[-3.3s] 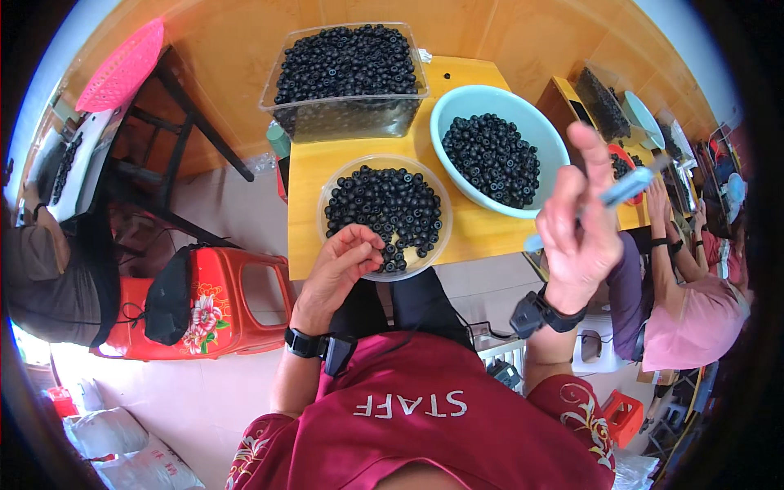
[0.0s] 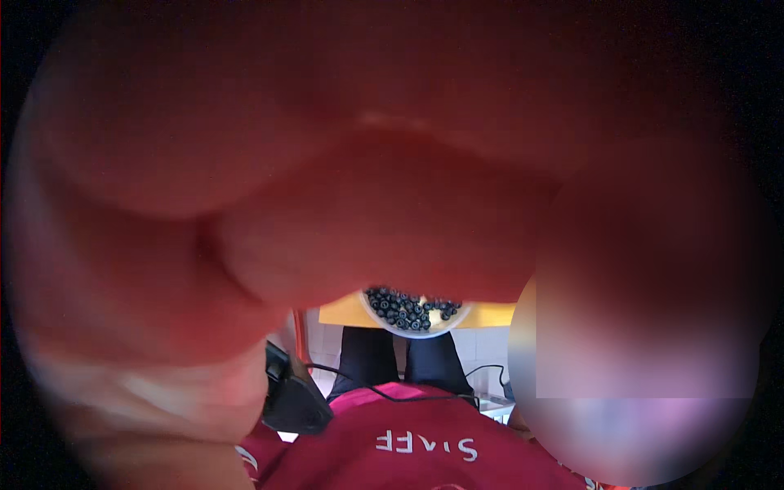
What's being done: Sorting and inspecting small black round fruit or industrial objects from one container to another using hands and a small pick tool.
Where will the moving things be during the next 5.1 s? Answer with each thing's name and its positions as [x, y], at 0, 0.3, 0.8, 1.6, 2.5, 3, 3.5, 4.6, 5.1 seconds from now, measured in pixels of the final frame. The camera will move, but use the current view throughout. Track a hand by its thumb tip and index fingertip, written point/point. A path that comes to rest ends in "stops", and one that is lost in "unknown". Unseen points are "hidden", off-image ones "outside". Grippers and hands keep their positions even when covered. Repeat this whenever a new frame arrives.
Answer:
small light-blue handled knife: hidden hidden [555, 330] [546, 319] [485, 319] [475, 277] [469, 291] [467, 284] [446, 310]
black round bead: hidden hidden hidden hidden hidden [428, 228] [437, 282] [434, 303] [434, 300]
left hand: [54, 241]/[79, 175] [53, 241]/[80, 177] [235, 177]/[271, 144] [140, 206]/[179, 173] [399, 268]/[404, 258] [426, 228]/[427, 219] [429, 281]/[433, 268] [425, 300]/[432, 290] [423, 299]/[428, 289]
right hand: [651, 322]/[654, 285] [570, 297]/[558, 278] [535, 304]/[528, 287] [524, 297]/[515, 286] [473, 313]/[469, 303] [478, 292]/[477, 278] [474, 302]/[468, 285] [471, 295]/[471, 281] [452, 321]/[451, 301]

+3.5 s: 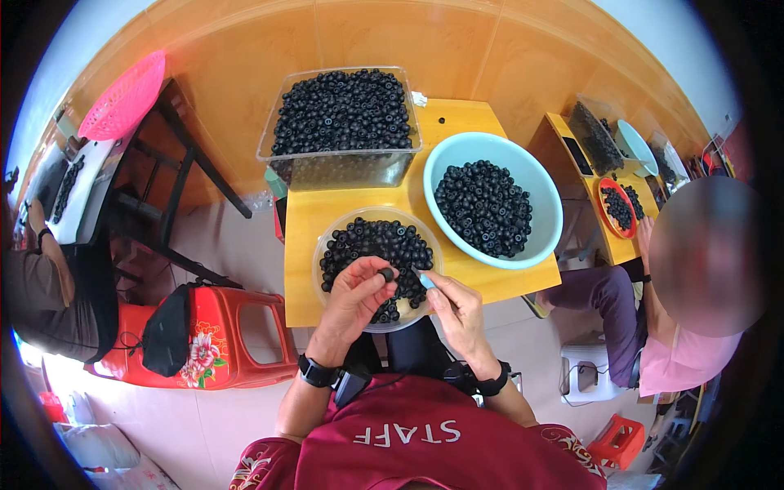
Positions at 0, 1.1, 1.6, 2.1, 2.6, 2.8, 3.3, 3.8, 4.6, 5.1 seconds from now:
small light-blue handled knife: [425, 279] [424, 270] [401, 304] [402, 303] [416, 278] [413, 297] [451, 277] [477, 268] [444, 288] [443, 292]
black round bead: [387, 274] [387, 298] [387, 293] [387, 295] [385, 309] [389, 303] hidden hidden hidden hidden
left hand: [379, 275]/[381, 260] [377, 296]/[383, 284] [375, 295]/[380, 283] [375, 294]/[379, 284] [375, 306]/[378, 297] [377, 305]/[379, 295] [379, 308]/[379, 297] [373, 297]/[374, 286] [400, 296]/[402, 287] [391, 287]/[390, 276]
right hand: [432, 291]/[424, 272] [430, 282]/[428, 266] [409, 314]/[404, 294] [409, 314]/[405, 293] [422, 288]/[418, 274] [400, 311]/[403, 289] [446, 288]/[450, 274] [473, 272]/[476, 262] [441, 292]/[442, 286] [439, 297]/[441, 290]

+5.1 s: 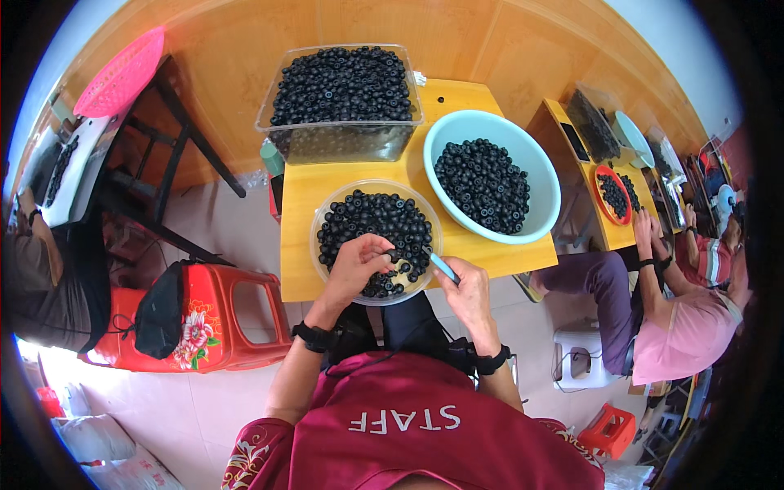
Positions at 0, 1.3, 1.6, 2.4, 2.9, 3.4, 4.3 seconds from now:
small light-blue handled knife: [442, 266] [399, 273] [404, 247] [392, 281] [503, 211] [459, 252] [448, 264]
black round bead: [393, 256] [381, 267] [369, 281] [381, 287] hidden hidden hidden
left hand: [390, 260]/[389, 249] [371, 264]/[371, 259] [360, 275]/[359, 270] [374, 286]/[373, 275] [363, 266]/[362, 258] [393, 274]/[392, 268] [389, 271]/[388, 256]
right hand: [438, 271]/[439, 264] [401, 281]/[400, 264] [409, 260]/[409, 247] [375, 294]/[378, 281] [492, 218]/[500, 205] [457, 254]/[457, 247] [446, 266]/[447, 259]

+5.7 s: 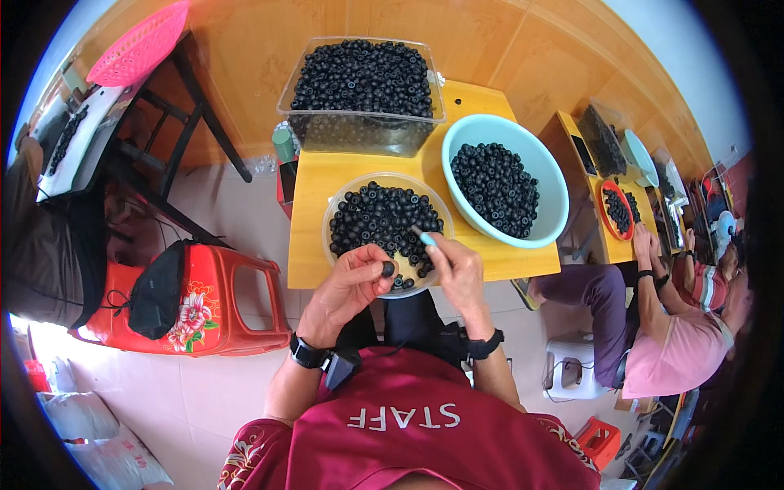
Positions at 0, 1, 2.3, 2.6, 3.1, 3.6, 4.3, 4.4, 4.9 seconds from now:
small light-blue handled knife: [426, 239] [411, 279] [446, 246] stops
left hand: [378, 258]/[383, 253] [395, 275]/[396, 264] [385, 231]/[388, 198] [390, 256]/[400, 227] [376, 252]/[370, 219] [364, 219]/[360, 190] [398, 219]/[414, 203] [397, 229]/[413, 216] [381, 260]/[391, 246]
right hand: [428, 247]/[430, 235] [394, 289]/[400, 275] [443, 255]/[457, 230] stops

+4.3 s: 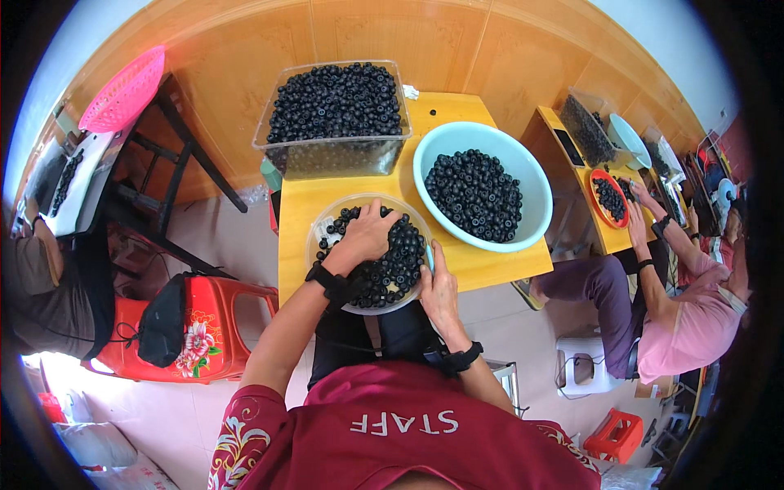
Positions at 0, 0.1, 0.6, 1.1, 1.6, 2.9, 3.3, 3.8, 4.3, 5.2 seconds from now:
small light-blue handled knife: [430, 256] [431, 254] [434, 255] [434, 257] [436, 258] [431, 259] [428, 259] [384, 285] [385, 283] [402, 262]
black round bead: hidden hidden hidden hidden hidden [391, 266] [368, 270] [368, 270] [371, 272] [358, 281]
left hand: [381, 236]/[396, 219] [381, 246]/[396, 231] [366, 278]/[374, 263] [409, 259]/[420, 241] [353, 275]/[369, 259] [392, 273]/[391, 259] [364, 274]/[369, 258] [361, 271]/[364, 258] [360, 270]/[364, 262] [348, 281]/[351, 277]
right hand: [424, 267]/[437, 240] [426, 265]/[439, 238] [428, 264]/[440, 237] [428, 267]/[441, 239] [429, 266]/[441, 239] [426, 266]/[439, 240] [431, 271]/[431, 251] [393, 296]/[385, 271] [393, 294]/[385, 269] [403, 270]/[399, 248]

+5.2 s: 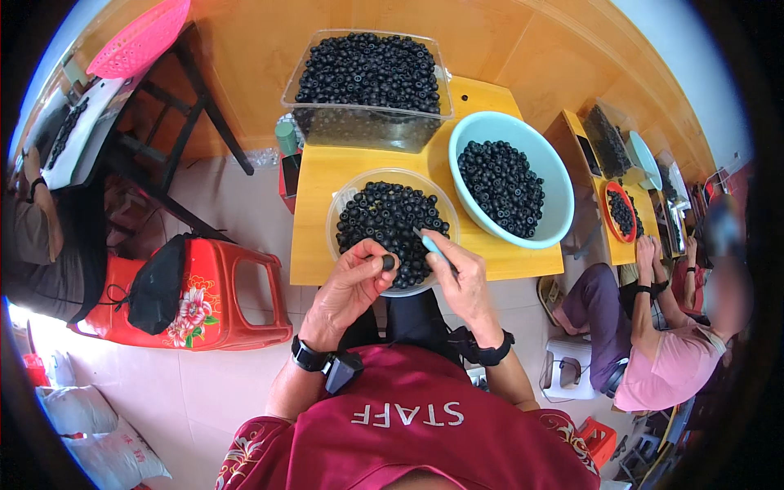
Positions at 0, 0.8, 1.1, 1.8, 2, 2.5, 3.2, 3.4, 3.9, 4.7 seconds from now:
small light-blue handled knife: [431, 246] [420, 271] [436, 263] [424, 279] [422, 285] [483, 218] [459, 255] [457, 256] [417, 268] [429, 239]
black round bead: [387, 262] [396, 283] [409, 283] [399, 270] [401, 279] hidden hidden hidden hidden hidden
black round bead: hidden hidden hidden hidden hidden hidden hidden hidden [393, 251] [392, 272]
left hand: [377, 261]/[379, 256] [389, 282]/[388, 272] [400, 279]/[399, 270] [390, 266]/[393, 258] [396, 276]/[396, 265] [385, 266]/[380, 256] [390, 255]/[399, 245] [390, 256]/[396, 245] [383, 248]/[390, 237] [381, 267]/[388, 257]
right hand: [431, 255]/[430, 231] [403, 281]/[401, 284] [418, 274]/[413, 273] [426, 289]/[425, 268] [413, 295]/[416, 271] [477, 231]/[484, 219] [454, 260]/[457, 250] [451, 263]/[454, 255] [416, 277]/[416, 257] [430, 253]/[429, 238]

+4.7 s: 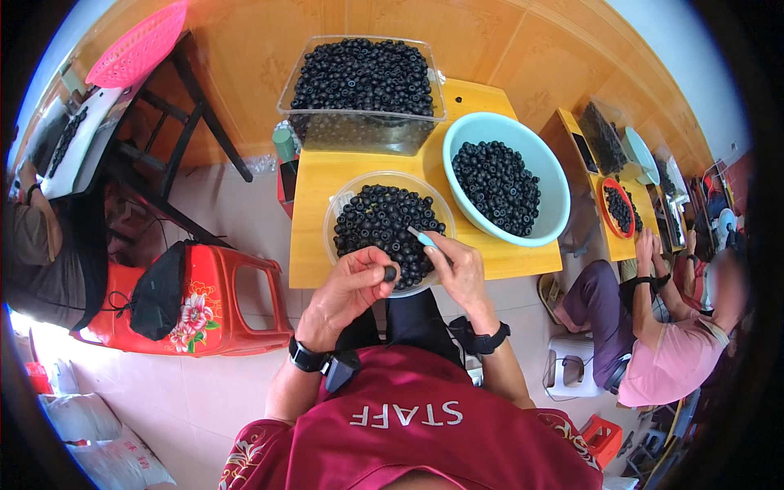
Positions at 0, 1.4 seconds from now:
small light-blue handled knife: [425, 240] [547, 192]
left hand: [377, 268]/[384, 259] [360, 260]/[359, 254]
right hand: [426, 254]/[425, 239] [525, 195]/[536, 178]

